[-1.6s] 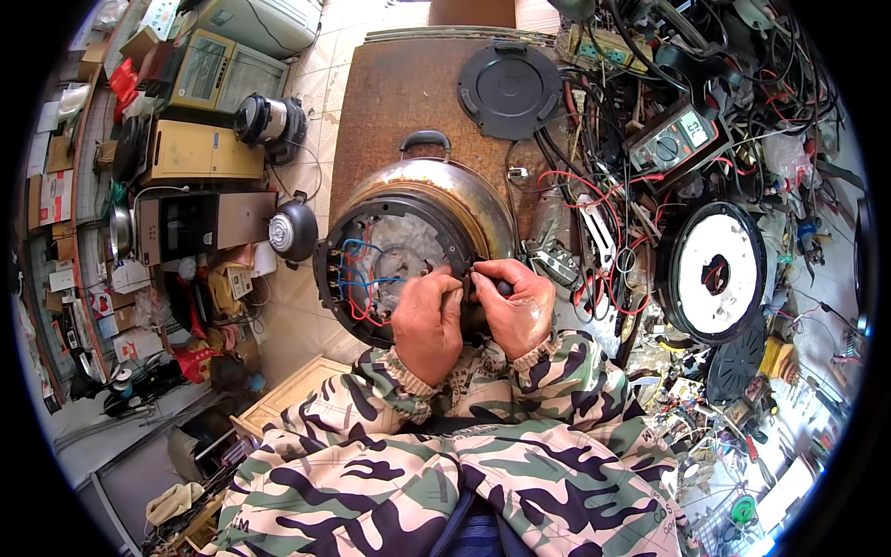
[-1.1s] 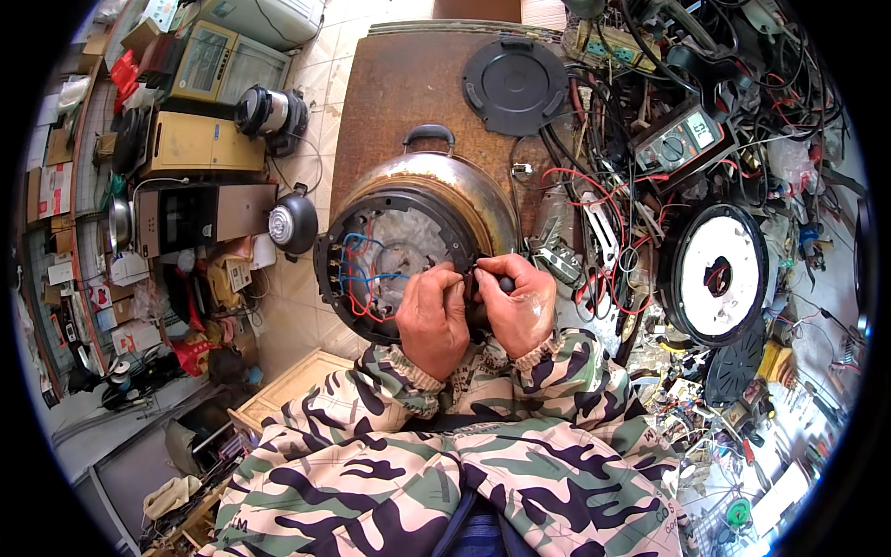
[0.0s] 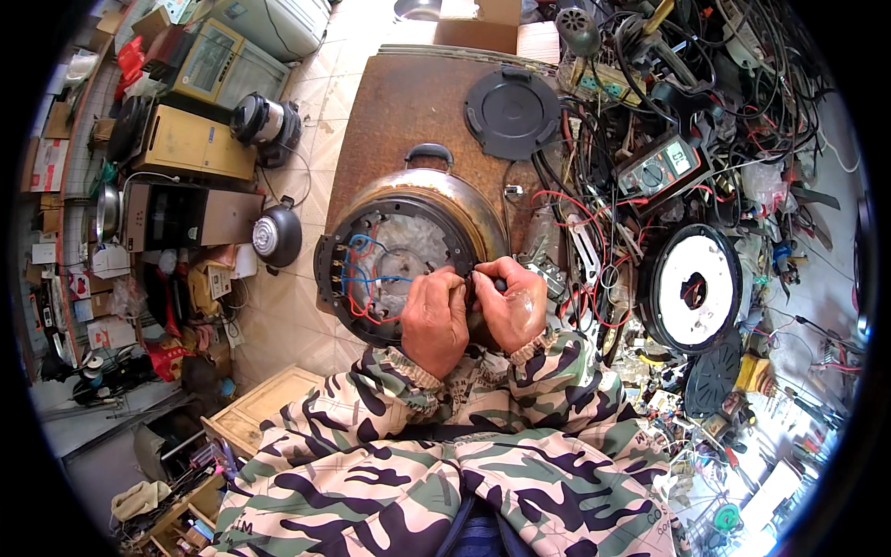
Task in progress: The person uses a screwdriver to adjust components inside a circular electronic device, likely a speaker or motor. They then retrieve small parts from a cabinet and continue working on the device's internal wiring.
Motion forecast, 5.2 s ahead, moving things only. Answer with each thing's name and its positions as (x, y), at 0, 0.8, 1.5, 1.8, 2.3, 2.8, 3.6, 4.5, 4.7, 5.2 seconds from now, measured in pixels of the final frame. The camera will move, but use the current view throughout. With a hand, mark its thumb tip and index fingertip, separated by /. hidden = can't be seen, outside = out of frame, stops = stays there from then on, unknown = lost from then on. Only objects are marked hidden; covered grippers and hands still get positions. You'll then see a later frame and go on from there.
right hand: (476, 276)/(478, 271) (479, 275)/(479, 267) (604, 210)/(591, 206) (601, 207)/(588, 203) (614, 225)/(596, 214) (591, 230)/(580, 228) (566, 248)/(574, 252) (564, 236)/(566, 247) (559, 246)/(562, 246) (560, 245)/(561, 247)

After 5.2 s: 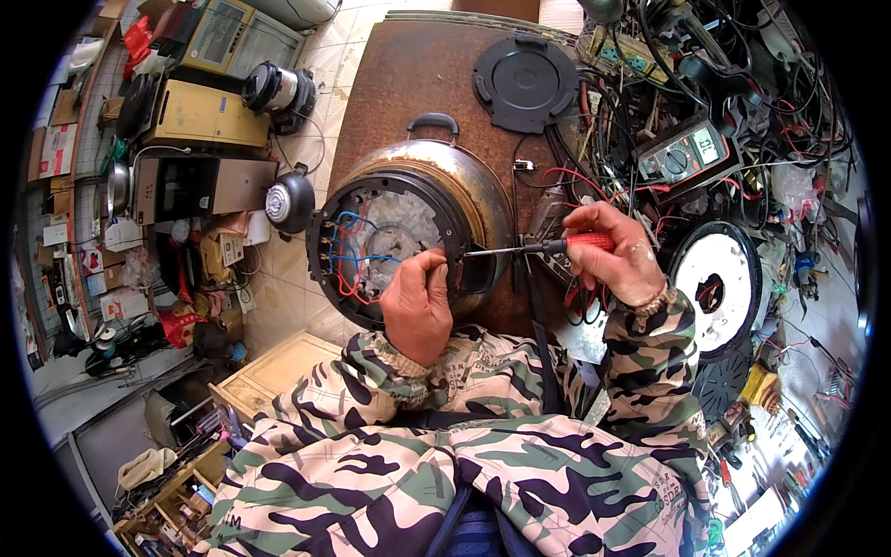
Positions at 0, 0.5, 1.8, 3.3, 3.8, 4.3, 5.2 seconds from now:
red-handled screwdriver: (546, 246) (543, 253) (543, 262) (541, 253) (542, 267) stops
left hand: (440, 264)/(434, 257) (427, 247)/(425, 237) (415, 262)/(421, 253) (435, 299)/(437, 258) (435, 300)/(437, 258) (437, 303)/(439, 261) (429, 254)/(423, 233)
right hand: (568, 233)/(570, 235) (567, 250)/(567, 241) (564, 264)/(562, 259) (566, 239)/(563, 244) (562, 267)/(566, 272) (566, 257)/(571, 272) (562, 248)/(562, 260)

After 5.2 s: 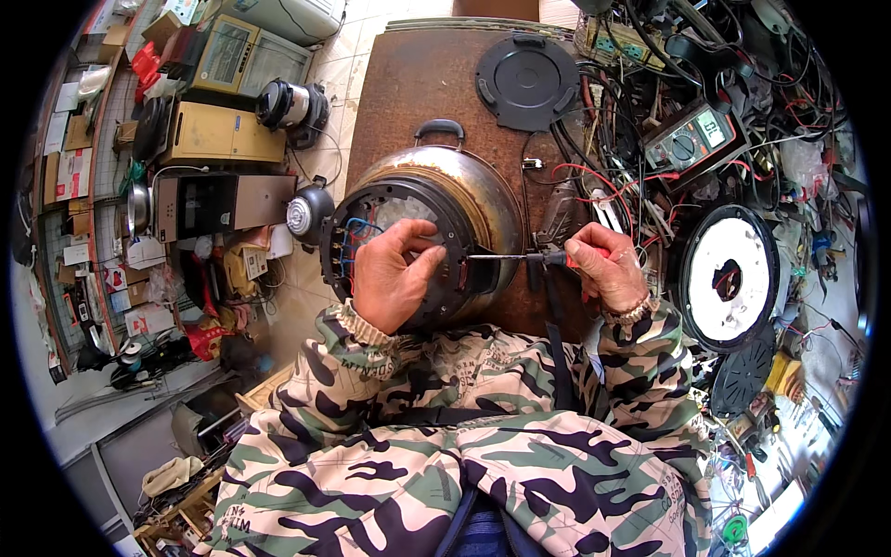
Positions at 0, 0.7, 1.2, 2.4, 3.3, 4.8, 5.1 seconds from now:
left hand: (439, 256)/(433, 236) (442, 259)/(440, 234) (437, 253)/(435, 238) (437, 260)/(432, 245) (441, 279)/(423, 216) stops
right hand: (569, 242)/(571, 255) (566, 245)/(569, 255) (564, 245)/(567, 253) (563, 249)/(568, 257) (563, 251)/(565, 258) (563, 263)/(569, 262) (565, 258)/(569, 257)

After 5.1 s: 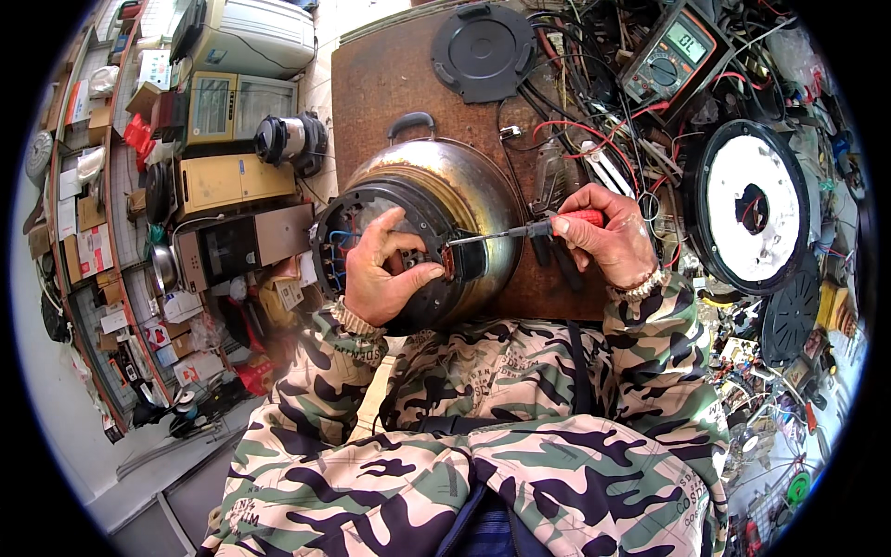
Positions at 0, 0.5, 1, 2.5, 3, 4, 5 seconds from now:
right hand: (554, 224)/(562, 221) (554, 238)/(560, 217) (554, 235)/(559, 221) (558, 228)/(565, 235) (559, 215)/(567, 230) (557, 223)/(560, 218) (552, 243)/(554, 220)

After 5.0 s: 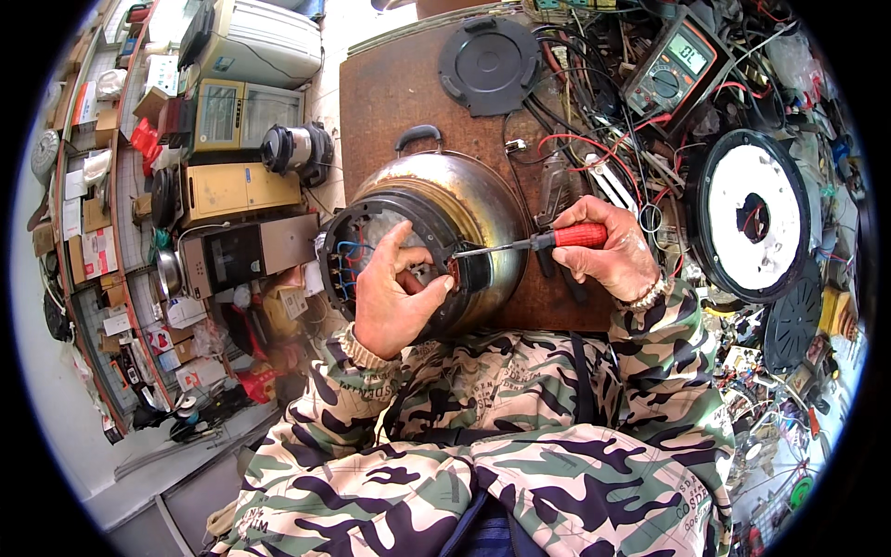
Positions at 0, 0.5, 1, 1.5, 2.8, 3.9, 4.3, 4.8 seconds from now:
right hand: (556, 255)/(558, 232) (554, 254)/(556, 232) (558, 252)/(563, 237) (553, 233)/(554, 235) (554, 239)/(558, 223) (554, 251)/(557, 238) (552, 259)/(556, 240) (559, 260)/(565, 243)

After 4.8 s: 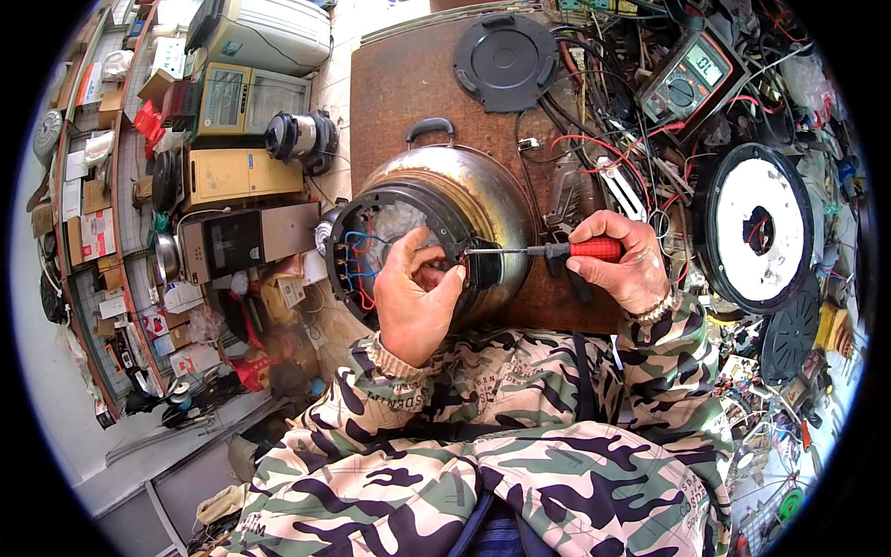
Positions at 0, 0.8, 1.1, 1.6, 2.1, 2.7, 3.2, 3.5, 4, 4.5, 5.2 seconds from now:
left hand: (460, 269)/(425, 232) (437, 270)/(425, 233) (420, 265)/(423, 233) (419, 267)/(423, 238) (416, 257)/(429, 239) (402, 258)/(430, 245) (412, 263)/(432, 247) (406, 252)/(430, 243) (424, 266)/(433, 242) (430, 258)/(432, 245) (420, 247)/(433, 242)
right hand: (570, 261)/(576, 244) (563, 240)/(570, 227) (564, 241)/(571, 224) (567, 256)/(572, 238) (565, 256)/(570, 235) (567, 244)/(569, 242) (570, 257)/(573, 241) (568, 257)/(573, 241) stops

